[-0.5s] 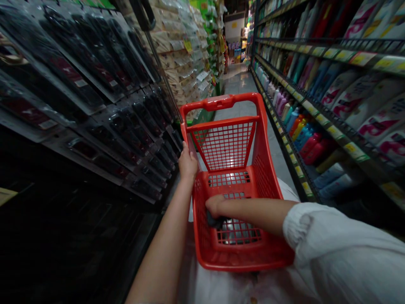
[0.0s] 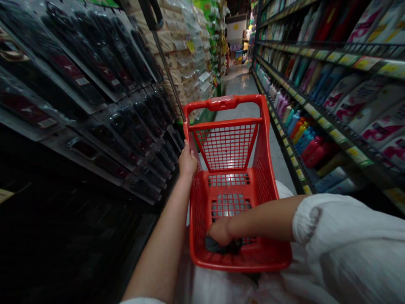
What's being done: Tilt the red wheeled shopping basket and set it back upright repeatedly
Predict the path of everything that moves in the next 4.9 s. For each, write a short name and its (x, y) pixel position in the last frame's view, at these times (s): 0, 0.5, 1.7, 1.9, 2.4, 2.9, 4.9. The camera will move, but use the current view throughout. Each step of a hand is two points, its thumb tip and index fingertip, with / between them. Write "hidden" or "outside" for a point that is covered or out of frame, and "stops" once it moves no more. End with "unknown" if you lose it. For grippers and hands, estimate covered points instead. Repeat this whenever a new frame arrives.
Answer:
red wheeled shopping basket: (233, 183) (231, 180) (236, 176) (243, 176) (247, 171) stops
gray and yellow cleaning cloth: (220, 245) (226, 242) (204, 228) (189, 227) (197, 209) hidden (197, 214)
left hand: (192, 152)/(186, 139) (193, 148)/(188, 136) (200, 158)/(202, 155) (203, 156)/(206, 152) (192, 168)/(195, 168) (191, 171)/(194, 168) (191, 172)/(195, 168)
right hand: (219, 241)/(215, 236) (226, 242)/(222, 239) (206, 238)/(197, 226) (197, 229)/(187, 225) (191, 213)/(188, 203) unknown

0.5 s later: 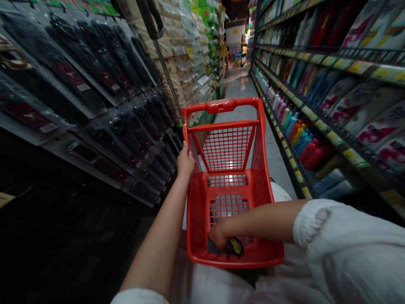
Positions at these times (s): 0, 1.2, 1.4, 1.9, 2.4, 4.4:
red wheeled shopping basket: (229, 183) (234, 179) (241, 179) (245, 174) stops
gray and yellow cleaning cloth: (224, 246) (201, 232) (187, 230) (195, 212) hidden (196, 217)
left hand: (191, 151)/(186, 140) (198, 161)/(201, 158) (202, 159)/(204, 156) (190, 172)/(193, 171) (190, 175)/(193, 172) (189, 175)/(194, 171)
right hand: (225, 246)/(220, 242) (203, 241)/(195, 230) (194, 232)/(185, 228) (189, 216)/(186, 207) unknown

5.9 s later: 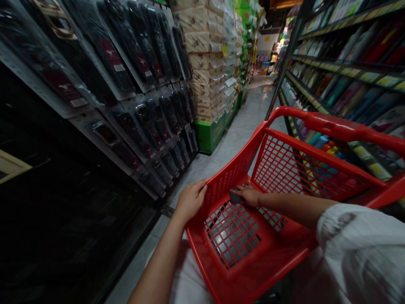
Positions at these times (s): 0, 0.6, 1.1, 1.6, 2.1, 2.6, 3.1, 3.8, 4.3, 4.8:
red wheeled shopping basket: (270, 198) (269, 202) (268, 201) (267, 199) (266, 197) (266, 198) (253, 194) (263, 190) (259, 197) (253, 205)
gray and yellow cleaning cloth: (237, 196) (210, 234) (246, 194) (221, 212) (232, 271) (240, 265) (260, 227) (301, 213) (289, 155) (263, 144)
left hand: (206, 185)/(211, 180) (207, 187)/(212, 181) (206, 186)/(211, 180) (205, 186)/(211, 180) (205, 188)/(212, 182) (201, 187)/(208, 176) (199, 196)/(202, 183) (223, 171)/(222, 156) (220, 185)/(218, 168) (209, 191)/(208, 174)
right hand: (240, 204)/(230, 191) (219, 235)/(208, 226) (251, 203)/(243, 198) (224, 219)/(213, 210) (238, 285)/(223, 278) (253, 289)/(238, 271) (270, 239)/(257, 224) (292, 240)/(283, 234) (271, 168)/(269, 168) (265, 156)/(263, 158)

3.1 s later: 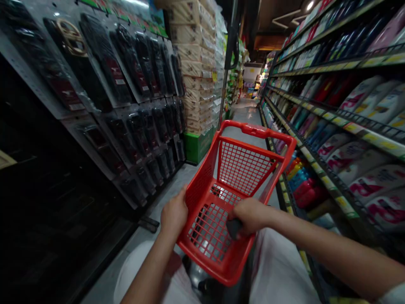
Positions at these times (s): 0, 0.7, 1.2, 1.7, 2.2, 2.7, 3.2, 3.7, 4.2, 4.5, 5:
red wheeled shopping basket: (230, 198) (239, 195) (235, 201) (229, 207) (227, 208) (227, 209) (228, 208) (228, 204) (228, 209) stops
gray and yellow cleaning cloth: (235, 227) (269, 216) (261, 167) (241, 157) (240, 195) (228, 200) (205, 204) (220, 201) (237, 203) (208, 214) (206, 244)
left hand: (182, 199)/(186, 188) (206, 178)/(206, 165) (202, 190)/(201, 175) (192, 195)/(192, 180) (192, 198)/(196, 182) (191, 198)/(195, 180) (192, 195)/(194, 178) (188, 201)/(193, 180) (190, 197)/(195, 179) stops
right hand: (241, 237)/(233, 225) (262, 240)/(256, 236) (247, 177)/(246, 177) (242, 167)/(241, 168) (241, 198)/(239, 193) (228, 203)/(228, 193) (203, 214)/(201, 202) (216, 202)/(216, 194) (227, 208)/(226, 199) (209, 223)/(201, 212) (216, 268)/(204, 249)

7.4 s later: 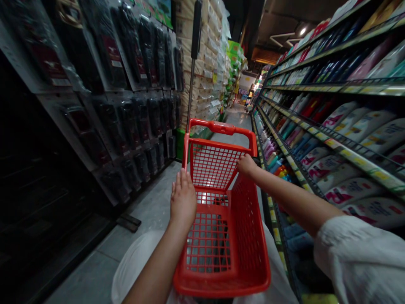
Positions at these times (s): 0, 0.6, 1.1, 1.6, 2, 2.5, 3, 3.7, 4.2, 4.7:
red wheeled shopping basket: (220, 203) (221, 204) (219, 204) (220, 198) (217, 195) (215, 194) (206, 189) (198, 178) (198, 176) (196, 173)
gray and yellow cleaning cloth: (241, 160) (240, 199) (238, 244) (246, 178) (241, 230) (235, 212) (232, 183) (246, 150) (256, 146) (253, 133)
left hand: (187, 189)/(188, 174) (188, 190)/(190, 174) (187, 188)/(189, 173) (187, 183)/(190, 169) (186, 177)/(191, 164) (184, 174)/(190, 161) (175, 169)/(185, 157) (220, 188)/(222, 187) (204, 190)/(208, 191) (206, 187)/(197, 194)

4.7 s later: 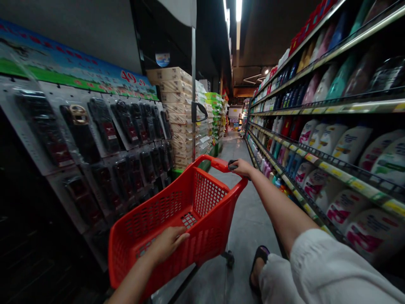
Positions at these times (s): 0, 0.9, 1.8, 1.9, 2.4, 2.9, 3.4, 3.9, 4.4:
red wheeled shopping basket: (181, 220) (190, 218) (194, 208) (194, 208) (196, 209) stops
gray and yellow cleaning cloth: (233, 165) (254, 182) (228, 191) (234, 185) (234, 188) (237, 195) (228, 196) (211, 216) (245, 180)
left hand: (190, 233)/(184, 243) (196, 227)/(185, 238) (209, 205)/(210, 217) unknown
right hand: (233, 171)/(230, 168) (250, 181)/(251, 173) (231, 205)/(221, 197) (236, 199)/(228, 187) (237, 199)/(229, 185) (237, 200)/(240, 190) (231, 204)/(224, 198) (213, 225)/(204, 216) (243, 187)/(245, 174)

